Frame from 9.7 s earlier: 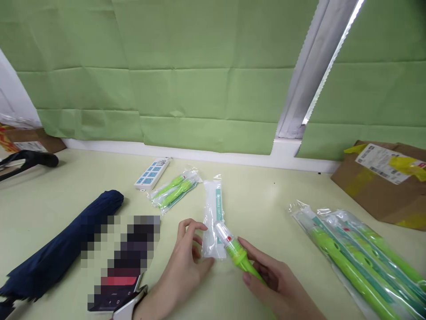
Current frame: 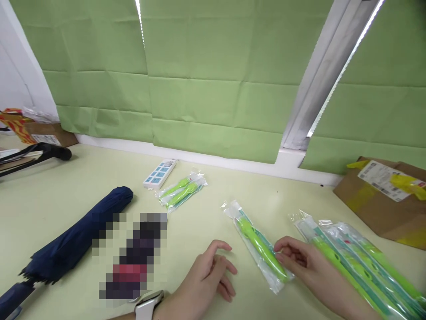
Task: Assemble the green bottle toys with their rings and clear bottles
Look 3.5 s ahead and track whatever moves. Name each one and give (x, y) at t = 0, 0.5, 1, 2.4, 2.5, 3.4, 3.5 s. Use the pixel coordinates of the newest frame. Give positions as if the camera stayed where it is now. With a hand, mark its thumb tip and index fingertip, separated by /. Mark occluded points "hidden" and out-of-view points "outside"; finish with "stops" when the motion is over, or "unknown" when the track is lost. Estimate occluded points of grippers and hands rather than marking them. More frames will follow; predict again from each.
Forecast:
green bottle toy: (261, 244) (291, 261) (329, 282) stops
clear plastic bag with teal stripe: (258, 244) (287, 259) (323, 276) stops
green bottle toy: (182, 195) (182, 195) (182, 195) (193, 205) (199, 215) (233, 254) (234, 255)
clear plastic bag with teal stripe: (184, 195) (184, 195) (184, 195) (194, 204) (200, 212) (234, 249) (234, 249)
left hand: (228, 252)/(231, 254) (234, 279)/(244, 285) (232, 284)/(244, 297) (195, 207)/(192, 199) (202, 215)/(200, 206) (239, 290)/(238, 278) (237, 286)/(238, 278)

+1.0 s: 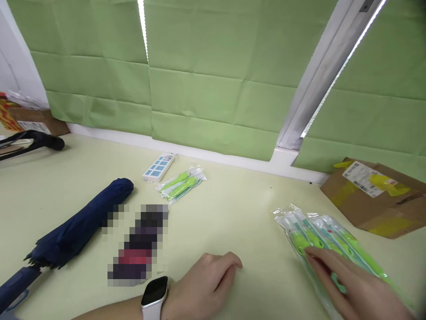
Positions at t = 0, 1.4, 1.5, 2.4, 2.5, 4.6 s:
green bottle toy: (182, 188) (193, 197) (199, 206) (233, 241) (234, 241) (216, 232)
clear plastic bag with teal stripe: (184, 188) (195, 198) (202, 205) (233, 237) (234, 237) (215, 231)
left hand: (232, 266)/(242, 276) (196, 199)/(193, 192) (203, 207)/(200, 199) (237, 271)/(236, 261) (235, 269)/(236, 261) (226, 229)/(221, 227)

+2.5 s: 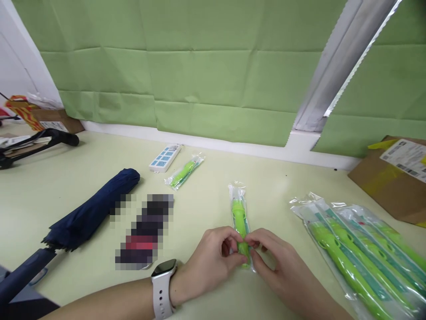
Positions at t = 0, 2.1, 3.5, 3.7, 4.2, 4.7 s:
green bottle toy: (242, 231) (221, 221) hidden hidden (305, 234) (259, 226)
clear plastic bag with teal stripe: (242, 227) (220, 220) (206, 207) (211, 213) (227, 221) (230, 219)
left hand: (244, 260)/(245, 252) (232, 218)/(228, 216) (212, 200)/(218, 203) (217, 204)/(221, 206) (235, 224)/(218, 198) (240, 232)/(227, 211)
right hand: (252, 250)/(243, 250) (253, 259)/(244, 248) unknown

